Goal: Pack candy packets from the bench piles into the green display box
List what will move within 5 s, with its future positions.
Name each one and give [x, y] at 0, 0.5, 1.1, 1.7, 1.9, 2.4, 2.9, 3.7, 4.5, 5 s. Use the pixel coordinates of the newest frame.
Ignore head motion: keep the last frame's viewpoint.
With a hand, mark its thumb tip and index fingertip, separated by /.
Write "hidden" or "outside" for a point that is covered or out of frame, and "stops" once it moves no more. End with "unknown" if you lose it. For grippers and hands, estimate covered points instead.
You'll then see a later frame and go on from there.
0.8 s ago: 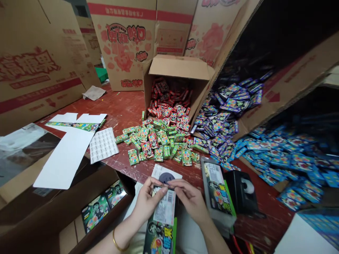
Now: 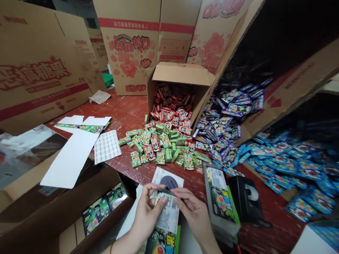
green display box: [165, 226] [164, 229] [158, 213] [157, 214] [157, 213] [156, 214] [156, 216] [171, 238] [190, 176] [180, 242]
white sticker sheet: [167, 181] [167, 181] [167, 187] [166, 191] [167, 191] [167, 191] [170, 193] stops
left hand: [165, 197]/[158, 191] [167, 198]/[163, 194] [157, 184]/[154, 184] [157, 184]/[154, 185] [157, 184]/[154, 184] [155, 185]/[153, 184] [157, 185]/[154, 185] [182, 210]/[176, 197] [157, 194]/[164, 178] [185, 216]/[168, 186]
right hand: [176, 199]/[175, 197] [174, 200]/[174, 200] [165, 170]/[163, 168] [165, 174]/[163, 174] [165, 174]/[163, 177] [161, 172]/[154, 162] [166, 172]/[168, 159] [179, 201]/[174, 180] [215, 192]/[217, 176] [209, 233]/[233, 213]

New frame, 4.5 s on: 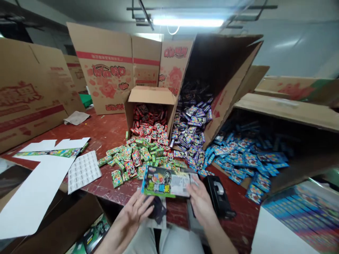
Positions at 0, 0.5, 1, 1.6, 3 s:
green display box: [167, 183] [161, 250] outside outside outside
left hand: [136, 206]/[144, 189] [163, 221]/[148, 196] [163, 219]/[159, 214] [167, 217]/[167, 223] [177, 220]/[177, 225]
right hand: [186, 191]/[188, 177] [183, 231]/[199, 206] [180, 230]/[193, 212] [177, 221]/[179, 202] [181, 219]/[184, 219]

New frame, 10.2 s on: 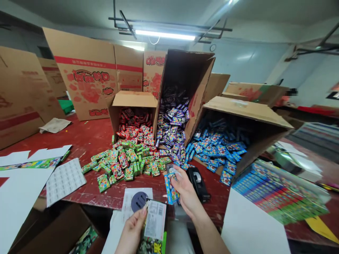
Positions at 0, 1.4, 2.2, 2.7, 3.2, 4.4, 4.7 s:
green display box: [153, 231] [158, 216] [151, 215] [147, 214] [146, 224] [128, 224] [136, 234]
blue candy packet: [172, 188] [161, 190] hidden hidden hidden hidden hidden
purple candy packet: hidden hidden [177, 155] [157, 171] [151, 195] hidden hidden
red candy packet: hidden hidden hidden hidden hidden [141, 172] [142, 194]
left hand: [147, 207]/[155, 209] [155, 214]/[160, 216] unknown
right hand: [171, 176]/[172, 170] [161, 187]/[161, 183] [177, 150]/[185, 148] [157, 169]/[158, 164] [150, 199]/[150, 203] [136, 167]/[136, 166] [142, 190]/[140, 185]

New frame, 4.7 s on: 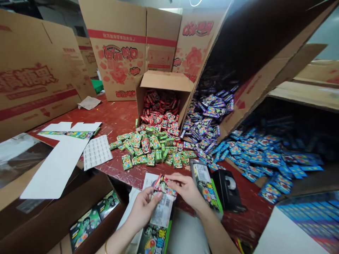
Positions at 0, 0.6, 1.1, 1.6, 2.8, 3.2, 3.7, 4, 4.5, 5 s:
green display box: [157, 224] [155, 224] [155, 224] [154, 223] [160, 230] [159, 230] [162, 237] [159, 233] [162, 228] [159, 228]
red candy packet: [165, 186] [166, 186] [170, 182] [158, 190] [169, 196] [169, 196] [173, 206] hidden hidden hidden
green candy packet: hidden hidden hidden hidden [176, 183] [191, 181] [204, 225] [201, 211] [177, 187] [167, 195]
left hand: [162, 192]/[164, 191] [159, 192]/[162, 193] [160, 194]/[163, 196] [158, 192]/[162, 195] [170, 205]/[169, 195] [169, 206]/[167, 195] [173, 219]/[172, 207] [170, 211]/[165, 204] [173, 209]/[161, 191] [168, 211]/[162, 189]
right hand: [166, 182]/[163, 176] [169, 182]/[169, 181] [171, 181]/[167, 175] [162, 191]/[163, 193] [183, 179]/[183, 171] [192, 174]/[189, 168] [199, 222]/[186, 216] [192, 197]/[190, 186] [171, 180]/[171, 173] [172, 208]/[170, 196]

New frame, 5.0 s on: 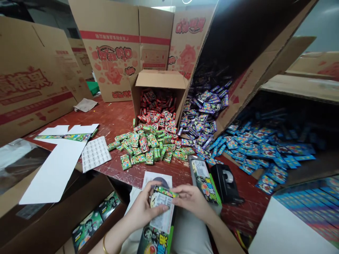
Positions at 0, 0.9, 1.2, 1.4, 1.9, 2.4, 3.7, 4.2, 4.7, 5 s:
green display box: [158, 224] [158, 224] [158, 226] [160, 224] [180, 191] [194, 168] stops
white sticker sheet: [157, 183] [157, 183] [157, 183] [157, 183] [157, 183] [154, 191] [156, 190] [158, 193] [155, 191] [156, 190]
left hand: [167, 207]/[161, 187] [158, 198]/[158, 195] [158, 190]/[159, 197] [161, 198]/[160, 198] [148, 174]/[148, 166] [153, 195]/[155, 173] [149, 178]/[147, 176] [147, 175]/[138, 187] [149, 175]/[149, 174] [144, 171]/[140, 181]
right hand: [172, 204]/[170, 193] [164, 201]/[163, 198] [166, 195]/[165, 196] [166, 196]/[166, 200] unknown

